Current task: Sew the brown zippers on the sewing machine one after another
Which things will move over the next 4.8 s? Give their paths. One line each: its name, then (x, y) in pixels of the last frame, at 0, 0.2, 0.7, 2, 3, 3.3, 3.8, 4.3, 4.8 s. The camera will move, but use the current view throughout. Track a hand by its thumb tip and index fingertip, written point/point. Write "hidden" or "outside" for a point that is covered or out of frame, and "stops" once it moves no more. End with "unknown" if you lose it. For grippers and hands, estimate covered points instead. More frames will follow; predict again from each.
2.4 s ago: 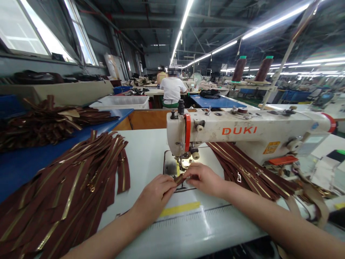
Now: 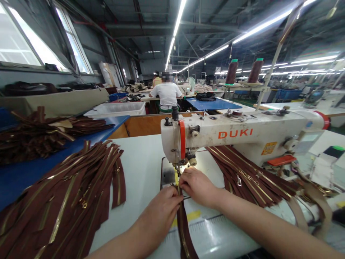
brown zipper with gold teeth: (183, 219) (183, 221) (182, 221) (184, 216) (184, 213) (183, 206) (182, 210) (185, 218) (190, 223)
left hand: (177, 203)/(186, 206) (177, 207)/(186, 204) (170, 209)/(185, 200) (175, 190)/(184, 183) (175, 190)/(184, 182) (172, 191)/(183, 183) (174, 191)/(182, 182) (179, 223)/(189, 209) (190, 233)/(199, 224)
right hand: (182, 184)/(182, 189) (182, 183)/(181, 188) (182, 181)/(179, 184) (184, 191)/(184, 194) (184, 191)/(185, 193) (185, 191)/(184, 193) (185, 190)/(184, 192) (192, 204)/(189, 207) (193, 211)/(189, 217)

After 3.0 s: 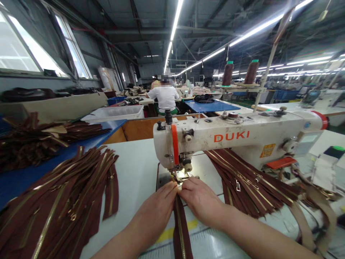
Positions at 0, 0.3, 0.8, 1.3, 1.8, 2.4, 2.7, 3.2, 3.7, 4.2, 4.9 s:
brown zipper with gold teeth: (180, 223) (179, 216) (178, 220) (181, 229) (185, 235) (187, 236) (187, 238) (186, 236) (184, 239) (184, 243) (185, 244)
left hand: (170, 198)/(180, 189) (168, 199)/(179, 190) (170, 199)/(179, 189) (174, 236)/(185, 219) (185, 247)/(195, 236) (184, 249)/(196, 245) (181, 244)/(195, 234) (178, 246)/(194, 245) (177, 235)/(190, 233) (176, 219)/(186, 216) (176, 221)/(186, 219)
right hand: (180, 199)/(182, 201) (181, 198)/(181, 201) (181, 197)/(181, 199) (188, 214)/(186, 216) (190, 221)/(185, 228) (192, 220)/(186, 230) (193, 217)/(185, 223) (190, 220)/(187, 232) (188, 228)/(184, 225) (193, 222)/(189, 223) (190, 225)/(188, 225)

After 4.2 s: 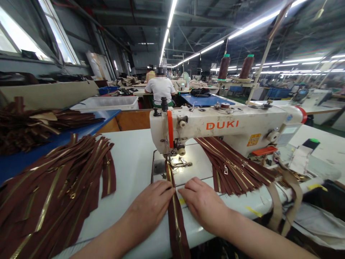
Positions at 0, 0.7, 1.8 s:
brown zipper with gold teeth: (175, 214) (176, 215) (174, 206)

